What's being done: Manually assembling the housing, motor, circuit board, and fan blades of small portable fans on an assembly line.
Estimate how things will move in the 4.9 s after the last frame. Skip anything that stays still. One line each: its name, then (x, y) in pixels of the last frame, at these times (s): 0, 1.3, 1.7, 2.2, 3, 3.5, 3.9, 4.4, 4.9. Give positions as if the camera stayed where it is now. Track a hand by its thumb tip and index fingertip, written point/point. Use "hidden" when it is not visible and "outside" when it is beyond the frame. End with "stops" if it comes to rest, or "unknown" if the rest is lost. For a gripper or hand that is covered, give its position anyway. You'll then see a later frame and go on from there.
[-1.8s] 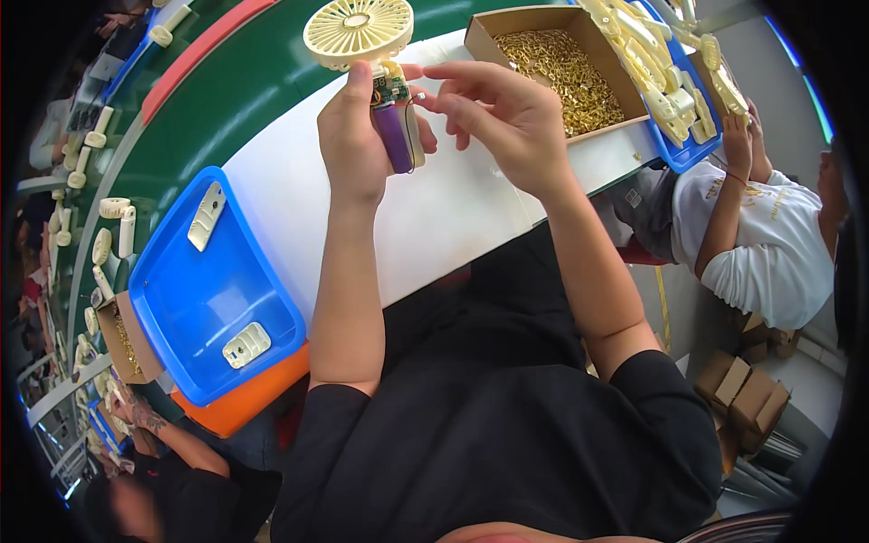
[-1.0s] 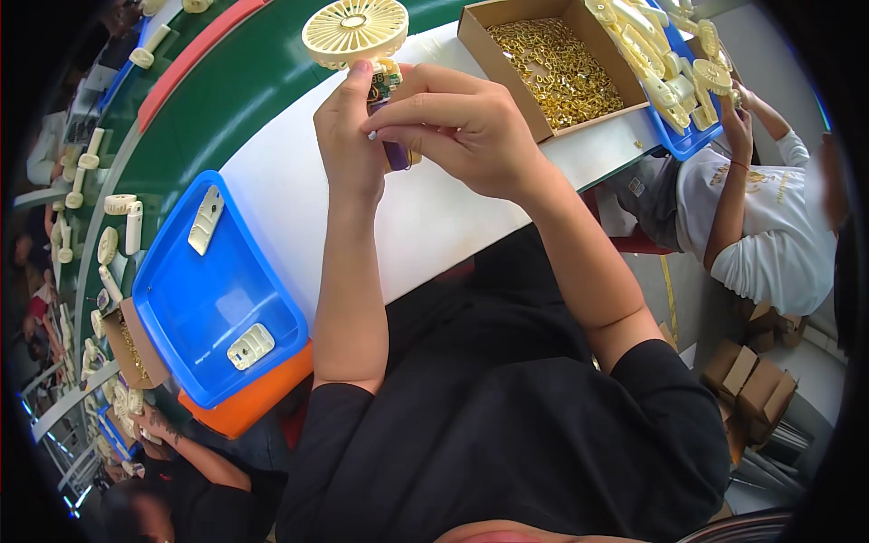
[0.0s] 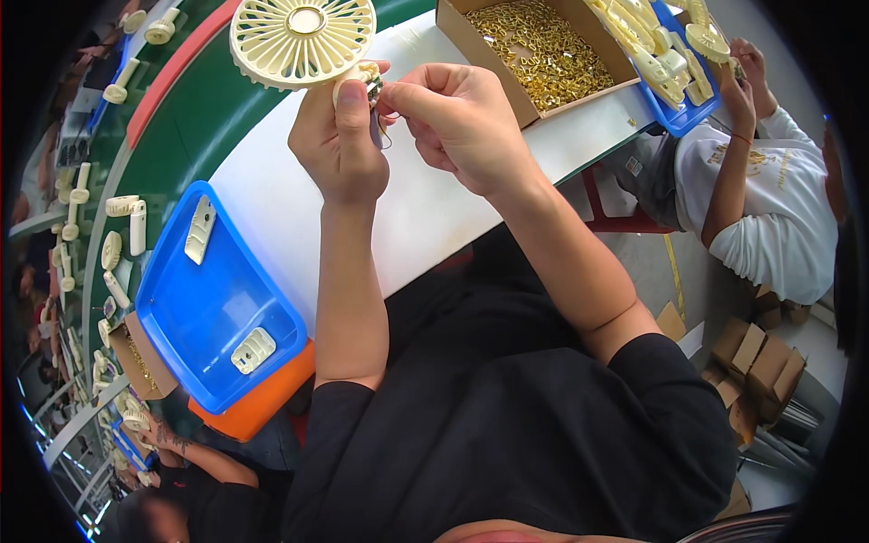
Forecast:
cream handheld fan with exposed purple battery: (342, 75) (316, 103) (333, 147) (345, 141) (326, 155) (328, 162) (315, 169) (313, 161) (308, 131)
left hand: (340, 81)/(375, 68) (284, 112)/(344, 96) (318, 163)/(354, 135) (383, 192)/(365, 149) (376, 184)/(344, 159) (384, 195)/(342, 167) (353, 198)/(327, 170) (347, 188)/(343, 176) (342, 159)/(344, 151)
right hand: (384, 87)/(389, 110) (479, 106)/(473, 129) (422, 138)/(426, 145) (382, 156)/(385, 160) (368, 179)/(368, 178) (376, 188)/(371, 179) (392, 240)/(354, 205) (400, 258)/(356, 221) (515, 45)/(512, 41)

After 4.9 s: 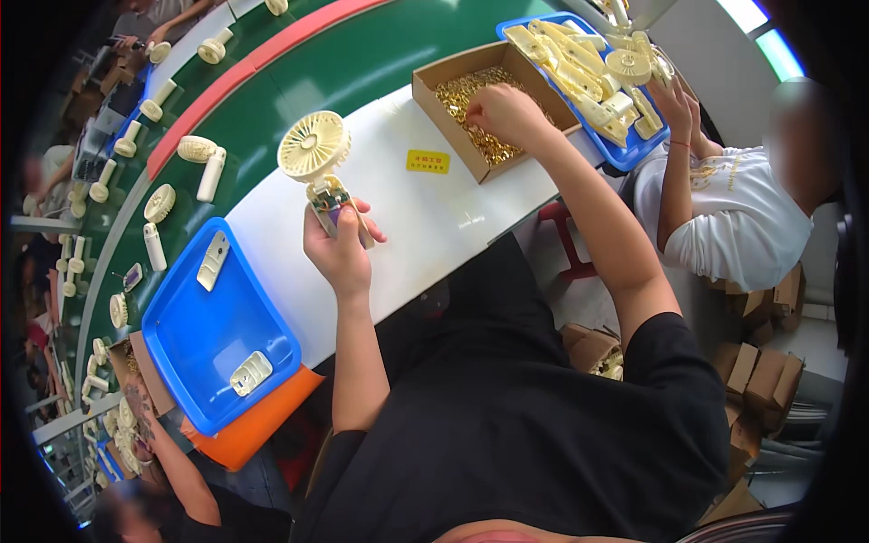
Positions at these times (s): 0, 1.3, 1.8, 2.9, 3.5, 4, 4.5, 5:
cream handheld fan with exposed purple battery: (324, 182) (353, 190) (366, 193) (323, 203) (353, 201) (372, 192) (435, 159) (545, 138)
small gold cap: hidden (375, 189) (381, 194) (341, 196) hidden hidden hidden hidden
left hand: (349, 205)/(350, 200) (374, 214)/(366, 203) (386, 217)/(375, 201) (351, 220)/(342, 213) (384, 233)/(370, 210) (387, 231)/(375, 200) (395, 187)/(402, 172) (454, 107)/(451, 104)
right hand: (483, 118)/(481, 115) (383, 190)/(378, 190) (384, 192)/(388, 191) (355, 206)/(347, 202) (380, 215)/(377, 209) (394, 213)/(387, 217) (450, 190)/(436, 176) (554, 173)/(547, 152)

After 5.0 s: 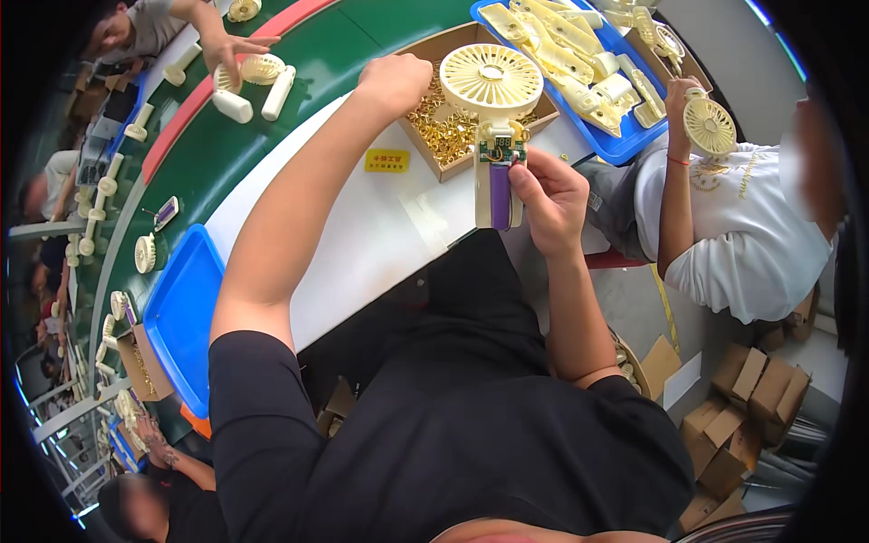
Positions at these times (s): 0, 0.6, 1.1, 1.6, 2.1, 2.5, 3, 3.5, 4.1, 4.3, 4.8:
cream handheld fan with exposed purple battery: (497, 130) (478, 129) (427, 155) (408, 173) (401, 184) (396, 188) (386, 193) (373, 190) (348, 184) (346, 183) (316, 221)
small gold cap: hidden hidden (392, 171) (392, 182) (385, 191) (381, 194) (372, 200) hidden hidden hidden hidden
left hand: (416, 90)/(415, 86) (421, 90)/(417, 84) (385, 174)/(385, 163) (379, 185)/(381, 178) (381, 193)/(379, 189) (381, 198)/(376, 193) (368, 205)/(369, 198) (355, 202)/(358, 197) (368, 207)/(363, 191) (366, 205)/(359, 191) (338, 226)/(330, 212)
right hand: (506, 172)/(500, 146) (493, 159)/(483, 142) (449, 180)/(435, 164) (434, 197)/(419, 182) (424, 207)/(411, 193) (420, 211)/(405, 197) (411, 214)/(395, 199) (396, 208)/(382, 195) (374, 196)/(363, 188) (369, 195)/(360, 183) (348, 235)/(340, 227)

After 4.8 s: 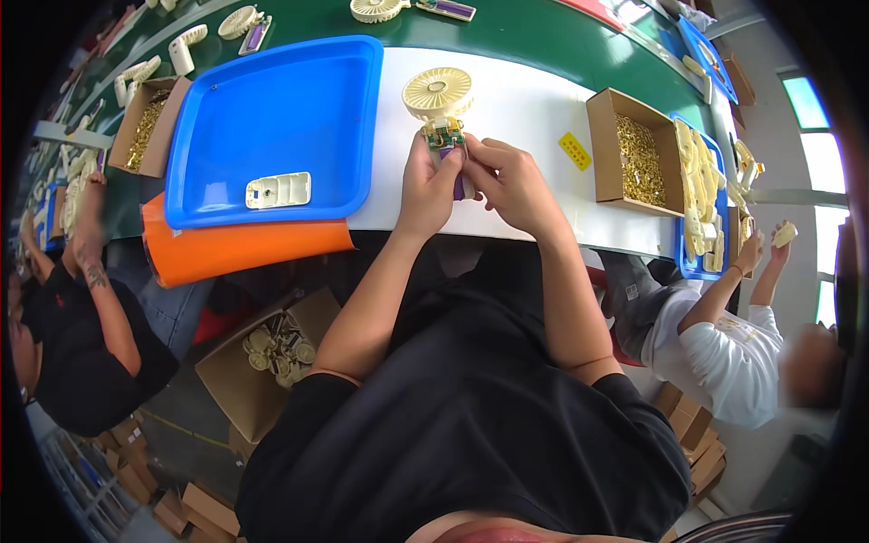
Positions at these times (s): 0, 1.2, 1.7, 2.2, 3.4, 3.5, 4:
cream handheld fan with exposed purple battery: (443, 128) (428, 111) (475, 104) (482, 95) (485, 99) (484, 102) (473, 97)
cream plastic handle cover: (278, 190) (548, 117) (510, 158) (525, 146) (559, 161) (562, 161) (542, 146)
left hand: (459, 148)/(459, 132) (445, 127)/(445, 122) (490, 124)/(485, 111) (501, 121)/(493, 107) (504, 123)/(497, 112) (501, 122)/(495, 113) (491, 111)/(490, 104)
right hand: (463, 162)/(457, 151) (516, 120)/(513, 103) (507, 164)/(512, 135) (511, 150)/(514, 129) (592, 153)/(539, 136) (595, 153)/(541, 138) (536, 156)/(551, 143)

